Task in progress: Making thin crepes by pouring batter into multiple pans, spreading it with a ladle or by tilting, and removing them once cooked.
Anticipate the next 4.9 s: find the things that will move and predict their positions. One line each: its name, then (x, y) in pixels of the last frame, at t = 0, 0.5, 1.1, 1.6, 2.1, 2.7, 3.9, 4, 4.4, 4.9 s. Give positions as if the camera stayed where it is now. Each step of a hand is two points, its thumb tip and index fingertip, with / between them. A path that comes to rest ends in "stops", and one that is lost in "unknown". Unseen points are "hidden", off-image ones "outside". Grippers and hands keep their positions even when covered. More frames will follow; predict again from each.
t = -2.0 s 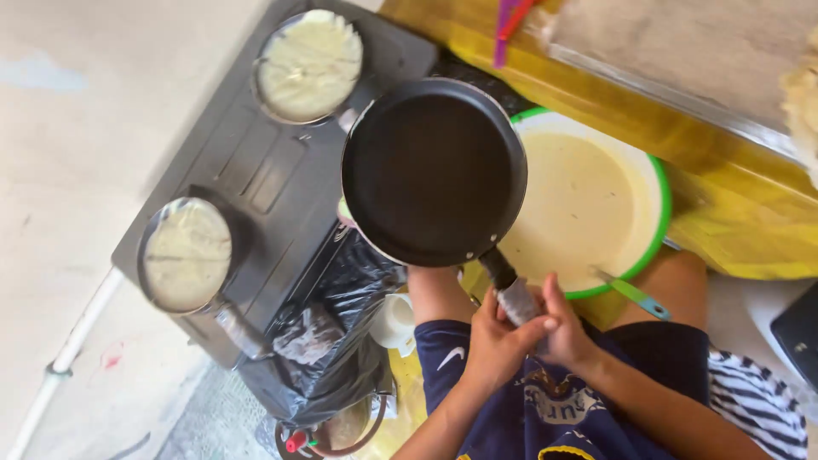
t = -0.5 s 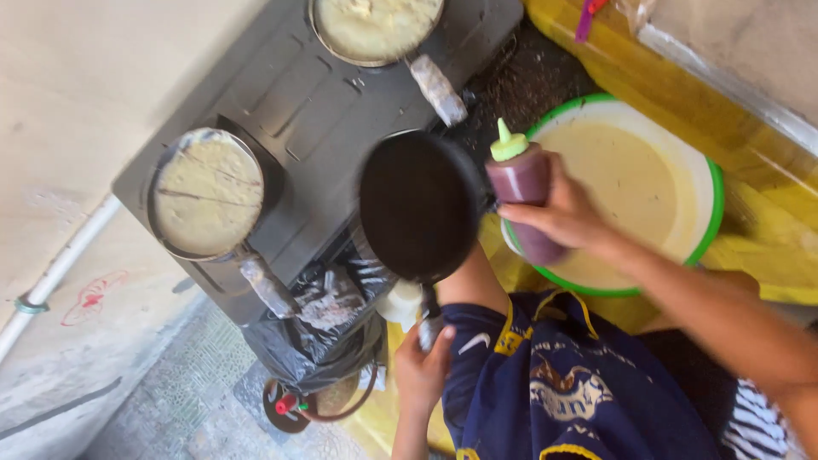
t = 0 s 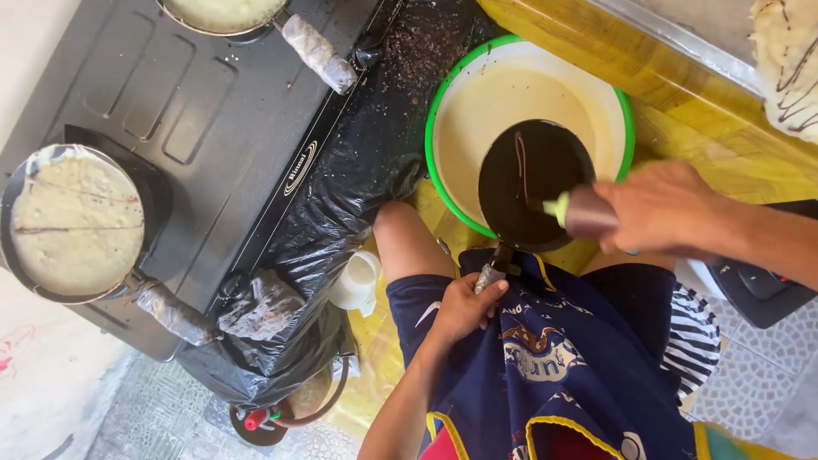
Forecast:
small frying pan with wrapped handle: (536, 187) (449, 153) (241, 189) (488, 166) (503, 144) (487, 132) (586, 151) (575, 150) (513, 143) (569, 144)
chocolate squeeze bottle with green cap: (598, 212) (584, 150) (427, 160) (329, 166) stops
ladle with green handle: (597, 228) (597, 228) (597, 228) (599, 177) (624, 177) (632, 107) (688, 132) (687, 138) (637, 148) (662, 107)
left hand: (505, 282)/(490, 296) (443, 285)/(438, 295) (371, 345)/(376, 346) (454, 258)/(435, 289) (456, 213)/(433, 239) (437, 223)/(450, 239) (511, 246)/(501, 258) (503, 240)/(490, 256) (469, 223)/(452, 246) (498, 231)/(493, 247)
right hand: (603, 243)/(606, 195) (554, 188)/(582, 117) (414, 214)/(419, 173) (649, 198)/(640, 206) (690, 219)/(691, 187) (691, 175)/(693, 141) (724, 216)/(738, 179) (734, 220)/(749, 180) (674, 214)/(686, 185) (716, 187)/(702, 158)

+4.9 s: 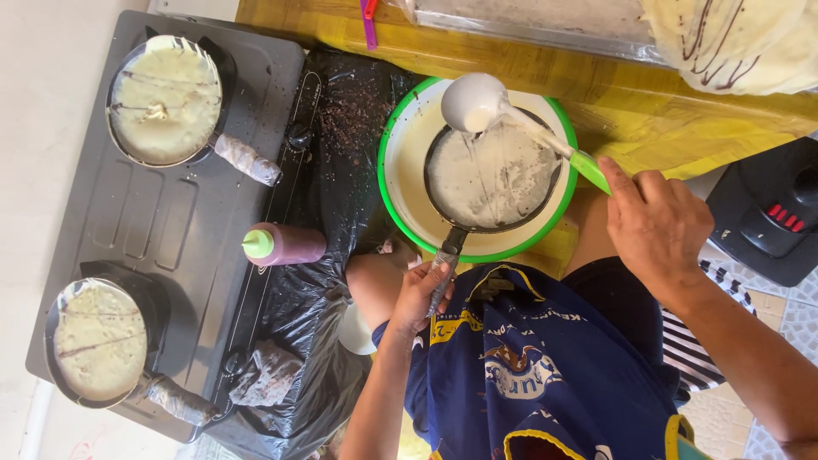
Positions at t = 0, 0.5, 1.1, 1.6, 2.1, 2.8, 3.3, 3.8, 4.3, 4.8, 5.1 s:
small frying pan with wrapped handle: (492, 171) (466, 180) (422, 158) (419, 153) (430, 158) (429, 161) (430, 162) (422, 169) (407, 187) (405, 208) (404, 213)
ladle with green handle: (537, 132) (552, 133) (513, 158) (447, 192) (532, 222) (465, 166) (536, 150) (550, 209) (546, 216) (552, 233) (524, 234)
left hand: (447, 266)/(451, 279) (436, 264)/(428, 283) (401, 271)/(380, 288) (400, 269)/(379, 275) (406, 265)/(387, 276) (413, 271)/(390, 275) (414, 272)/(392, 274) (417, 279)/(399, 281) (406, 294)/(407, 302) (417, 295)/(424, 313) (417, 299)/(422, 313)
right hand: (627, 183)/(601, 161) (622, 186)/(625, 156) (539, 181)/(549, 177) (481, 225)/(469, 206) (587, 250)/(566, 234) (502, 192)/(485, 174) (572, 190)/(557, 168) (567, 236)/(580, 242) (546, 214)/(558, 205) (583, 246)/(582, 250) (507, 225)/(512, 206)

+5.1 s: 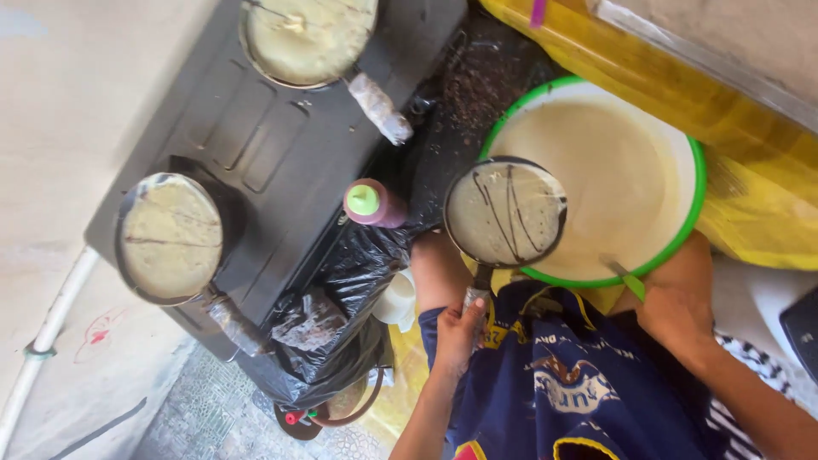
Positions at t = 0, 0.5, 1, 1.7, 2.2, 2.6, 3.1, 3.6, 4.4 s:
small frying pan with wrapped handle: (505, 213) (505, 218) (386, 41) (298, 22) stops
small frying pan with wrapped handle: (308, 28) (308, 28) outside (738, 153) outside outside (648, 49) (161, 300) (576, 237)
chocolate squeeze bottle with green cap: (376, 204) (376, 204) (376, 204) (376, 204) (376, 204) (376, 204) (376, 204) (356, 208) (643, 247)
ladle with green handle: (626, 277) (633, 285) (638, 291) stops
left hand: (481, 300)/(480, 316) (489, 296)/(480, 316) (415, 153)/(425, 163) (382, 166)/(433, 175) (512, 253)/(530, 266) (528, 265)/(543, 278) (673, 281)/(645, 247) (350, 396)/(337, 381) (545, 335)/(524, 345)
right hand: (618, 264)/(628, 245) (437, 151)/(445, 114) (459, 40)/(444, 56) (774, 309)/(721, 275) outside outside (692, 246)/(652, 262) (356, 254)/(372, 181) (621, 284)/(649, 234)

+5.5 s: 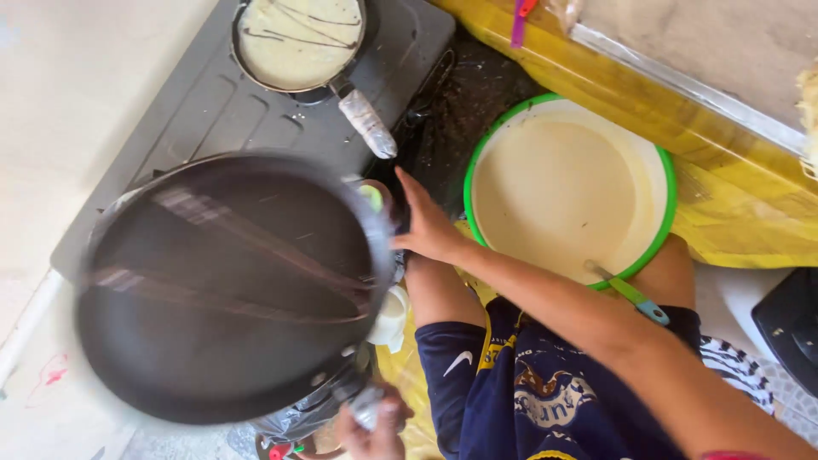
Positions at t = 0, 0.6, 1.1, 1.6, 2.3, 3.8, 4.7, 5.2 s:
small frying pan with wrapped handle: (233, 289) (550, 226) (586, 198) (559, 182) (636, 166) (759, 232) (611, 198) (611, 193)
ladle with green handle: (626, 290) (630, 236) (664, 230) (661, 173) (664, 218) (759, 199) (668, 251) (626, 263)
left hand: (392, 394)/(396, 394) (495, 305)/(481, 326) (504, 257)/(482, 277) (485, 252)/(487, 270) (545, 257)/(545, 283) (581, 321)/(561, 332) (500, 280)/(472, 286) (503, 278)/(480, 286)
right hand: (395, 239)/(401, 180) (670, 252)/(667, 262) (762, 281)/(736, 239) (759, 223)/(729, 204) (785, 274)/(748, 250) outside/(815, 246) (707, 290)/(699, 265) (652, 267)/(654, 272)

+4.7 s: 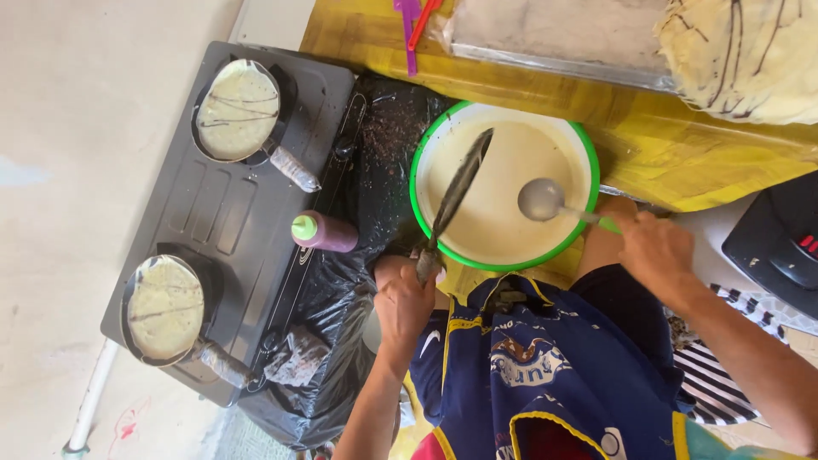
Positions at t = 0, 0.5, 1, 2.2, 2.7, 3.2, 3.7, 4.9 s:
small frying pan with wrapped handle: (463, 183) (468, 179) (461, 188) hidden hidden hidden (161, 316) (161, 316)
small frying pan with wrapped handle: (164, 309) (164, 309) (164, 309) (557, 57) outside outside (261, 273) (503, 231)
chocolate squeeze bottle with green cap: (325, 231) (325, 231) (325, 231) (325, 231) (325, 231) (325, 231) hidden (564, 226)
ladle with green handle: (575, 212) (562, 231) hidden (591, 243) stops
left hand: (435, 271)/(412, 281) (439, 269)/(421, 280) (469, 265)/(475, 263) unknown
right hand: (628, 239)/(618, 218) (594, 229)/(601, 233) (286, 341)/(298, 332) (625, 168)/(595, 161) outside outside (390, 269)/(400, 286) (559, 260)/(580, 220)

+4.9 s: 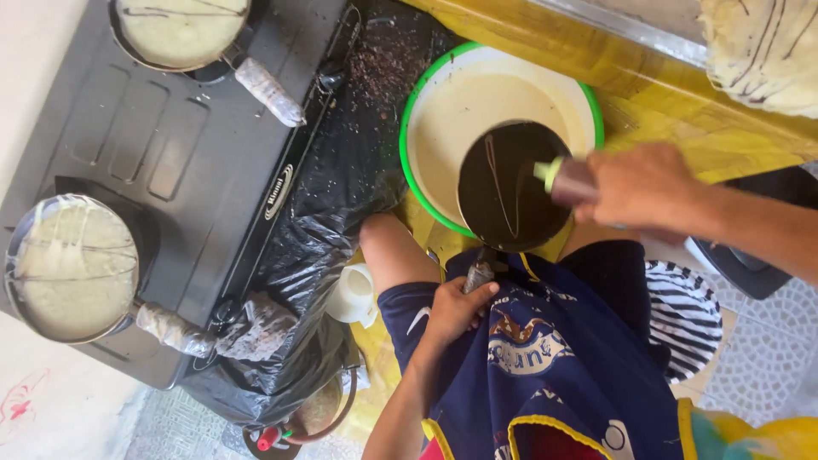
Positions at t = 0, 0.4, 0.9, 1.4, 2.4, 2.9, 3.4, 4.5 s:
small frying pan with wrapped handle: (516, 187) (403, 156) (142, 269) (461, 172) (488, 137) (457, 141) (508, 110) (479, 138)
chocolate squeeze bottle with green cap: (592, 185) (532, 140) (302, 176) stops
ladle with green handle: (591, 208) (591, 208) (591, 208) (568, 185) (573, 156) (567, 119) (564, 154) (596, 169)
left hand: (496, 282)/(479, 296) (424, 286)/(416, 302) (338, 354)/(333, 350) (441, 269)/(433, 291) (448, 207)/(441, 238) (436, 234)/(448, 253) (479, 203)/(482, 230) (443, 214)/(416, 228)
right hand: (579, 222)/(603, 181) (503, 164)/(527, 95) (339, 214)/(337, 149) (590, 198)/(592, 203) (643, 203)/(644, 173) (635, 171)/(639, 141) (636, 207)/(637, 176) (632, 207)/(638, 204)

